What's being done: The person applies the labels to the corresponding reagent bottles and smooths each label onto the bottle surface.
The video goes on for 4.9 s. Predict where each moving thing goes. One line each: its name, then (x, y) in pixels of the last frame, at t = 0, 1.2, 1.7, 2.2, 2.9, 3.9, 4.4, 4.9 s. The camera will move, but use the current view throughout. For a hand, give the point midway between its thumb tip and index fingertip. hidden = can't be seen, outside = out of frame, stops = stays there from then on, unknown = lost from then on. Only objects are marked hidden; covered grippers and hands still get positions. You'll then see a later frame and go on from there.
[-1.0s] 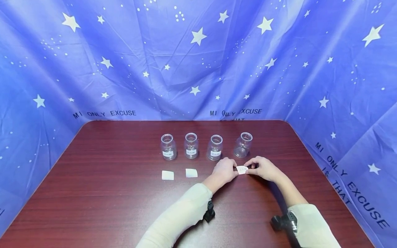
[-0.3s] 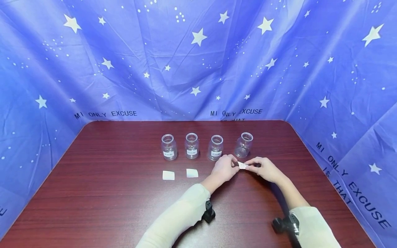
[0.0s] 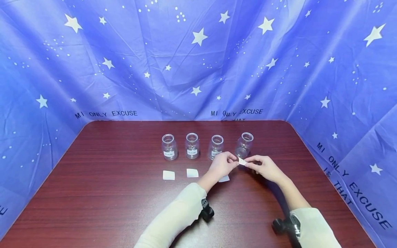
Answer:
white adhesive label: (243, 162) (238, 157) (238, 161) (239, 162) (244, 156) (242, 157) (246, 154) (251, 151)
right hand: (248, 164) (244, 160) (243, 162) (244, 160) (253, 155) (248, 158) (256, 152) (262, 150)

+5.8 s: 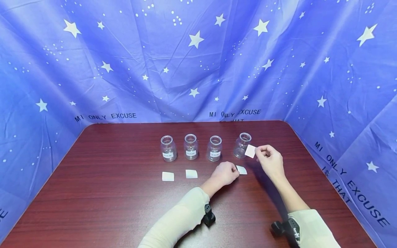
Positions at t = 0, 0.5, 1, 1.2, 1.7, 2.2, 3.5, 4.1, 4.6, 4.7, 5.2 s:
white adhesive label: (251, 151) (250, 151) (248, 152) (247, 153) (241, 156) (239, 155) (239, 155) (243, 157) (247, 155) stops
left hand: (239, 177) (238, 176) (239, 172) (239, 167) (239, 157) (238, 155) (236, 153) (240, 156) (244, 156) stops
right hand: (261, 150) (260, 151) (258, 152) (256, 152) (249, 155) (246, 158) (248, 155) (252, 159) (256, 157) (257, 156) (255, 154)

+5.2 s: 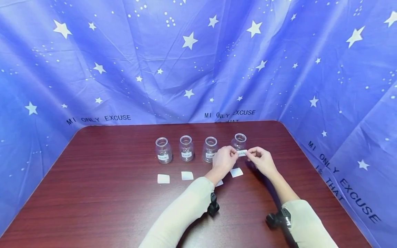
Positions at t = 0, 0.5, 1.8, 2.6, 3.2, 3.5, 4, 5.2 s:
left hand: (240, 155) (240, 154) (237, 150) (236, 146) (236, 146) unknown
right hand: (251, 154) (250, 153) (247, 152) (246, 147) stops

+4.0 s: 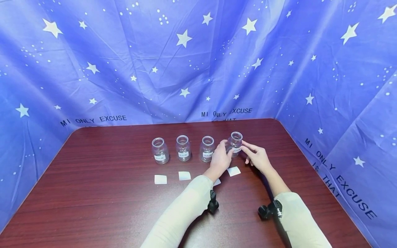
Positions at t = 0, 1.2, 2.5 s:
left hand: (233, 145) (232, 146) (232, 156)

